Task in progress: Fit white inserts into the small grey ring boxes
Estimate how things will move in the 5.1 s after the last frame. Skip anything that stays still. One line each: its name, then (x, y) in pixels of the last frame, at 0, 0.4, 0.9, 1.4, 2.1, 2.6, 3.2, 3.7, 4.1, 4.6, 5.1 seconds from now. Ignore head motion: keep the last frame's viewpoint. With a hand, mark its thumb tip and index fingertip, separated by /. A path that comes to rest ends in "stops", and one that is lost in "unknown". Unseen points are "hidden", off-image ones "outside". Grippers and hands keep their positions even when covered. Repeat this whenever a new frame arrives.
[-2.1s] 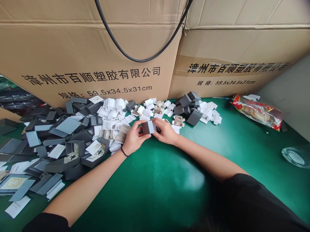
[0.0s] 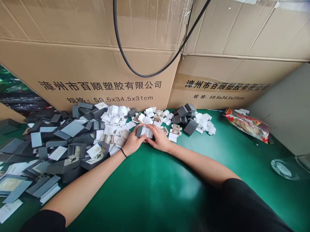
right hand: (147, 138)/(145, 126) (148, 138)/(145, 126) (147, 138)/(145, 126) (147, 139)/(145, 126) (147, 139)/(144, 127) (147, 138)/(145, 126) (147, 139)/(148, 130) (147, 141)/(148, 132) (148, 141)/(147, 130) (149, 142)/(146, 128) (155, 138)/(148, 128)

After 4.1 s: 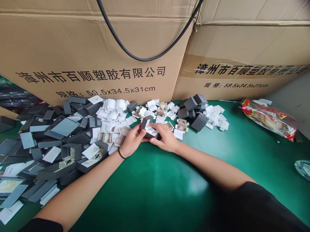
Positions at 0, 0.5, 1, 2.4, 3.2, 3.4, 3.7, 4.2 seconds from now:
small grey ring box: (149, 128) (148, 127) (150, 129) (152, 127) (220, 126) (212, 127) stops
white ring box insert: hidden hidden hidden hidden (172, 139) (172, 139) (153, 151) (149, 150)
left hand: (145, 129)/(149, 123) (145, 128)/(150, 122) (146, 129)/(150, 124) (151, 140)/(152, 123) (216, 137)/(228, 134) (218, 150)/(225, 151) unknown
right hand: (150, 141)/(148, 126) (150, 142)/(147, 125) (157, 138)/(150, 125) (150, 140)/(147, 131) (227, 135)/(226, 122) (222, 138)/(216, 129) (177, 143)/(166, 142) (147, 148)/(148, 148)

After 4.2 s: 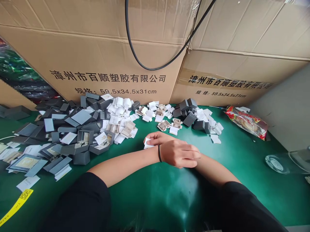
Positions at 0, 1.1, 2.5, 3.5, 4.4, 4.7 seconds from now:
small grey ring box: (136, 106) (145, 95) (158, 126) (157, 126) (159, 131) (159, 130)
white ring box insert: (149, 142) (160, 133) (159, 130) (156, 132) (158, 133) (158, 133)
right hand: (148, 135)/(149, 138) (162, 129)/(162, 131) (165, 130)/(161, 131) (162, 131)/(159, 131) stops

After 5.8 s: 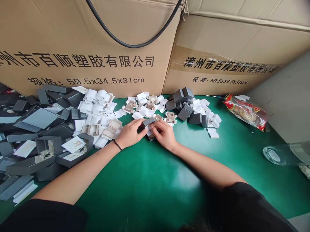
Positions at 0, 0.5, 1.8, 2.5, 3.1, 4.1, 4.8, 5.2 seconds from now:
small grey ring box: (150, 128) (149, 128) (148, 127) (147, 127) (146, 127) (148, 139) (148, 137) (149, 141)
white ring box insert: (150, 131) (149, 131) (148, 130) (147, 129) (145, 130) (146, 143) (147, 141) (148, 144)
left hand: (146, 129)/(147, 122) (146, 129)/(146, 122) (144, 127)/(144, 123) (144, 127)/(144, 121) (143, 126)/(143, 124) (147, 135)/(145, 137) (147, 134)/(148, 134) (148, 136)/(149, 138)
right hand: (152, 127)/(150, 128) (151, 129)/(147, 126) (149, 132)/(150, 134) (146, 136)/(146, 135) (147, 135)/(147, 135) (159, 104)/(157, 99) (156, 105)/(151, 101) (142, 120)/(136, 115)

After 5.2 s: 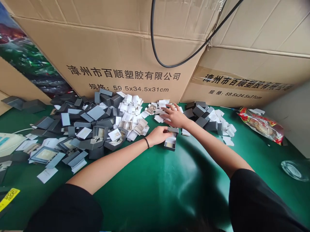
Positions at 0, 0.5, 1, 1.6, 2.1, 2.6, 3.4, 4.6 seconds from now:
small grey ring box: (171, 139) (146, 138) (145, 143) (146, 142) (145, 139) (151, 135) (160, 129) (165, 132)
white ring box insert: (170, 141) (147, 141) (146, 145) (146, 145) (146, 142) (151, 136) (159, 128) (164, 133)
white ring box insert: hidden hidden hidden hidden hidden (159, 112) (172, 121) (172, 122)
small grey ring box: hidden hidden (146, 100) (156, 104) stops
left hand: (171, 134)/(171, 136) (147, 136)/(148, 135) (145, 138)/(146, 140) (146, 137)/(147, 138) (145, 136)/(146, 135) unknown
right hand: (164, 121)/(159, 117) (133, 105)/(134, 97) (151, 112)/(140, 111) (162, 111)/(163, 111) (130, 115)/(131, 112) (159, 112)/(159, 116) (173, 124)/(171, 118) (169, 128)/(165, 127)

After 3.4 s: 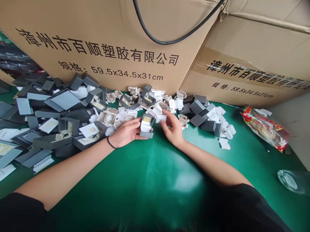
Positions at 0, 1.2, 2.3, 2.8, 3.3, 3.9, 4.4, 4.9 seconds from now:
small grey ring box: (147, 126) (151, 131) (145, 132) (141, 129) (138, 126) (139, 125) (146, 126) (147, 125)
white ring box insert: (146, 126) (151, 132) (144, 134) (141, 132) (140, 129) (140, 127) hidden hidden
white ring box insert: (161, 118) (162, 119) (165, 119) (168, 120) hidden hidden hidden hidden
left hand: (142, 124)/(148, 118) (146, 129)/(150, 122) (146, 126)/(148, 121) (141, 124)/(142, 114) (138, 121)/(141, 114) (139, 126)/(140, 114) (145, 131)/(146, 113) (146, 132)/(146, 112)
right hand: (163, 122)/(161, 114) (157, 126)/(152, 126) (166, 120)/(160, 117) (169, 115)/(172, 118) (155, 133)/(155, 128) (157, 129)/(157, 122) (155, 130)/(156, 115) (153, 132)/(152, 120)

